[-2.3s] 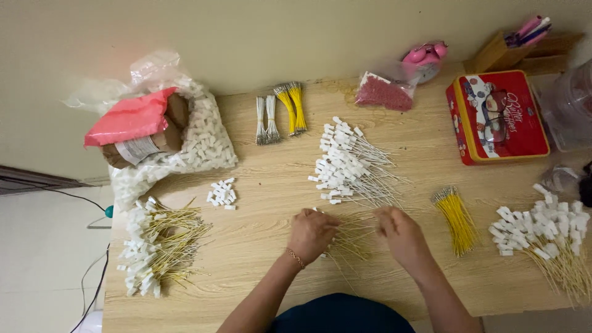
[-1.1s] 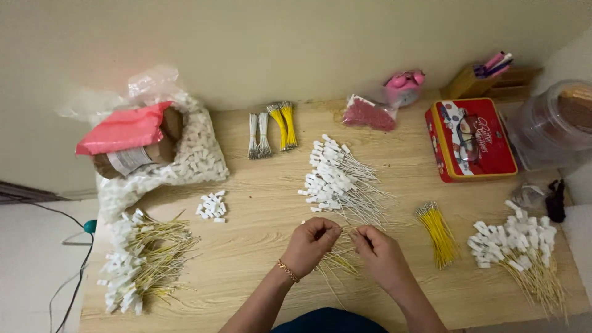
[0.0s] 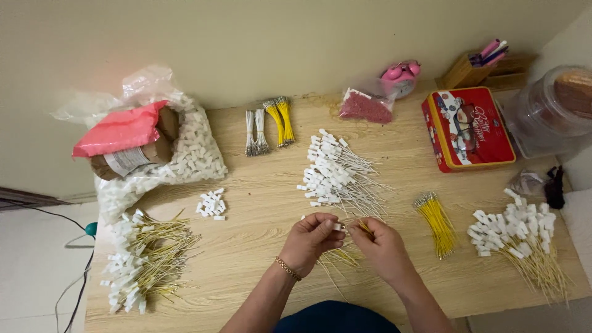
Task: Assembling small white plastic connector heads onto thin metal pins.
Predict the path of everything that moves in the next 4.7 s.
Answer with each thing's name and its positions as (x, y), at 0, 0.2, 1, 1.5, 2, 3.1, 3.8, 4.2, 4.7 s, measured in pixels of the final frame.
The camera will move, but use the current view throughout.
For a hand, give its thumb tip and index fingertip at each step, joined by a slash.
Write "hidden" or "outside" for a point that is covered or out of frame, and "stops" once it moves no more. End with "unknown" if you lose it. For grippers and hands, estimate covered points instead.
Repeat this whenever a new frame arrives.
white connector with white wire: hidden hidden hidden (317, 207) (334, 218) (341, 221) (343, 228) (327, 235) hidden
small bunch of yellow wires: (362, 226) (361, 226) (354, 227) (377, 218) (369, 221) (367, 224) (357, 228) (362, 226) (366, 223)
left hand: (330, 223)/(334, 220) (331, 224)/(335, 221) (337, 230)/(339, 230) (319, 214)/(317, 205) (336, 223)/(337, 215) (333, 219)/(338, 214) (336, 226)/(340, 221) (328, 233)/(329, 230) (329, 213)/(326, 206)
right hand: (353, 233)/(348, 231) (352, 232)/(350, 231) (350, 236)/(355, 242) (373, 224)/(374, 214) (362, 227)/(359, 219) (363, 226)/(359, 230) (352, 233)/(352, 235) (363, 229)/(357, 223) (366, 231)/(364, 225)

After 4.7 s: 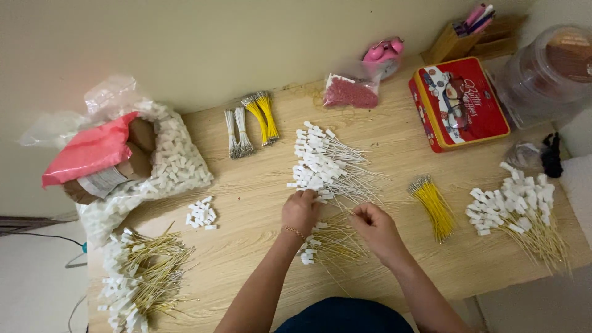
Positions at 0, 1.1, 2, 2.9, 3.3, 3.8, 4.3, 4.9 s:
white connector with white wire: (318, 199) (339, 217) (384, 225) (393, 231) (377, 227) (363, 229) hidden hidden
small bunch of yellow wires: (353, 214) hidden (424, 237) (423, 242) (411, 240) (387, 236) hidden hidden
left hand: (318, 205)/(314, 197) (333, 219)/(338, 215) (381, 231)/(386, 222) (388, 233)/(395, 225) (372, 230)/(379, 224) (360, 234)/(368, 227) (328, 214)/(327, 209) (348, 200)/(344, 189)
right hand: (353, 221)/(351, 216) (352, 232)/(351, 222) (415, 243)/(421, 238) (411, 245)/(412, 241) (406, 245)/(411, 246) (385, 239)/(389, 246) (438, 233)/(433, 231) (441, 234)/(437, 226)

